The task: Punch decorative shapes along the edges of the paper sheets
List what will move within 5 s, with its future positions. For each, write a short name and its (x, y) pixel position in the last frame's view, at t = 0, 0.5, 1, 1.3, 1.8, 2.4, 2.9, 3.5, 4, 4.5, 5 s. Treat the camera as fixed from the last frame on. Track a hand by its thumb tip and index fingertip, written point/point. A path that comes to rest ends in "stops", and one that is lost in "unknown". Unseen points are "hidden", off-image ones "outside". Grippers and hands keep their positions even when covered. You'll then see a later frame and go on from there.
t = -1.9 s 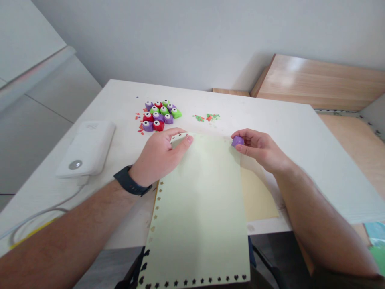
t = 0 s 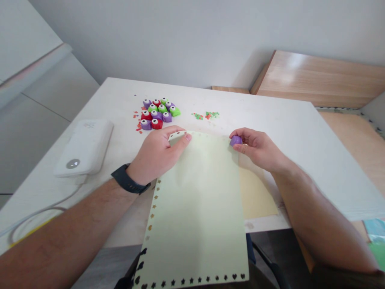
purple craft punch: (236, 140) (236, 141) (234, 142) (236, 138) (238, 134) (239, 129) (236, 123) (231, 127) (227, 129) (233, 126) (231, 129)
right hand: (232, 147)/(230, 140) (233, 146)/(230, 140) (231, 148)/(228, 141) (232, 143)/(230, 136) (237, 133)/(235, 129) (244, 124)/(237, 125) (239, 119)/(233, 120) (228, 130)/(228, 120) (229, 133)/(227, 123) stops

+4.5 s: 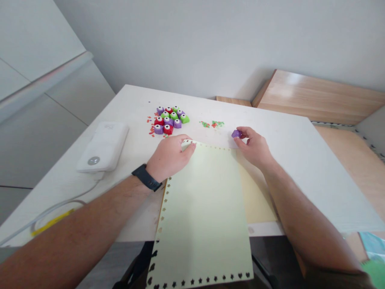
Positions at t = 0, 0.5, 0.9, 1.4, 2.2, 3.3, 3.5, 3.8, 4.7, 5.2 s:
purple craft punch: (236, 135) (235, 138) (240, 133) (244, 135) (245, 136) (244, 135) (235, 137) (235, 139) (237, 138) (242, 133)
right hand: (235, 140)/(234, 132) (234, 141)/(234, 133) (241, 133)/(241, 129) (250, 132)/(242, 134) (251, 132)/(240, 136) (249, 131)/(243, 131) (237, 137)/(235, 133) (235, 140)/(233, 136) (238, 136)/(236, 134) (247, 130)/(243, 131)

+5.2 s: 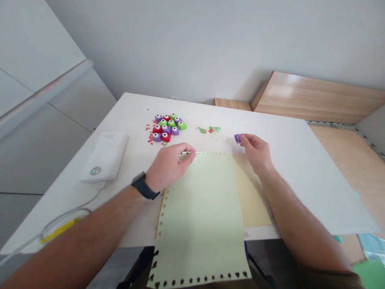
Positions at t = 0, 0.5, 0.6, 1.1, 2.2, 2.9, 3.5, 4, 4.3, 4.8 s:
purple craft punch: (238, 139) (239, 140) (238, 139) (234, 141) (226, 141) (237, 143) (240, 145) stops
left hand: (196, 154)/(194, 155) (195, 154)/(195, 155) (195, 155)/(195, 155) (195, 155)/(195, 155) (195, 155)/(195, 156) (194, 153)/(194, 154) (191, 148)/(189, 148) stops
right hand: (242, 136)/(239, 136) (245, 135)/(238, 140) (244, 135)/(239, 138) (236, 141)/(236, 138) (225, 141)/(226, 140) (238, 140)/(241, 140) (240, 146)/(239, 141) stops

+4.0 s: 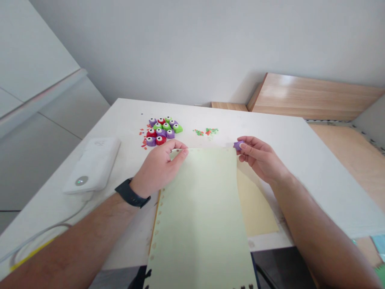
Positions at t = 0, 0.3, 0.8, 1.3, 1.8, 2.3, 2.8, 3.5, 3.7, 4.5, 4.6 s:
purple craft punch: (238, 146) (239, 146) (239, 147) (237, 146) (236, 148) (237, 148) (236, 148) (235, 153) stops
right hand: (241, 146)/(239, 141) (242, 146)/(239, 141) (241, 147)/(237, 139) (239, 149)/(234, 139) (238, 149)/(233, 140) (239, 149)/(233, 141) (239, 149)/(233, 141) (236, 155)/(229, 146) stops

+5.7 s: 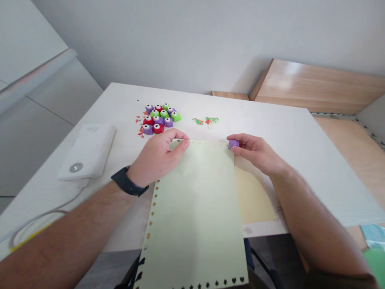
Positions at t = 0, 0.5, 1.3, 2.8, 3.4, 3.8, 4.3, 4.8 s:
purple craft punch: (233, 144) (233, 144) (234, 144) (234, 143) (237, 134) (233, 130) (228, 135) (232, 130)
right hand: (232, 148)/(227, 139) (231, 148)/(227, 140) (230, 148)/(228, 141) (231, 148)/(229, 140) (237, 131)/(234, 128) (235, 127)/(231, 125) (228, 137)/(227, 128) (232, 134)/(232, 124)

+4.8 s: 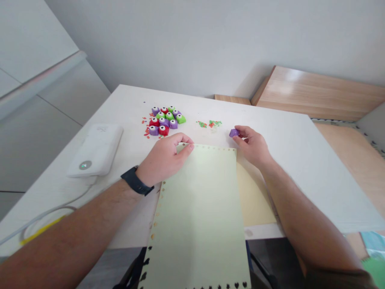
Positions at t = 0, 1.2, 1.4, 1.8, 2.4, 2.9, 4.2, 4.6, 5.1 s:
pale green paper sheet: (200, 208) (199, 207) (199, 207) (200, 207) (200, 208) (200, 208) (202, 198) stops
purple craft punch: (234, 133) (232, 134) (229, 137) (231, 135) (231, 138) (242, 132) (244, 136) (242, 137) (240, 139)
left hand: (193, 146)/(192, 148) (193, 147)/(192, 148) (193, 147)/(192, 148) (193, 147)/(191, 148) (194, 147)/(192, 149) (193, 147)/(192, 148) (189, 139)/(185, 140) stops
right hand: (235, 137)/(234, 128) (235, 138)/(231, 130) (234, 139)/(229, 132) (234, 139)/(229, 132) (234, 138)/(230, 132) (242, 135)/(245, 126) (244, 137)/(242, 136) stops

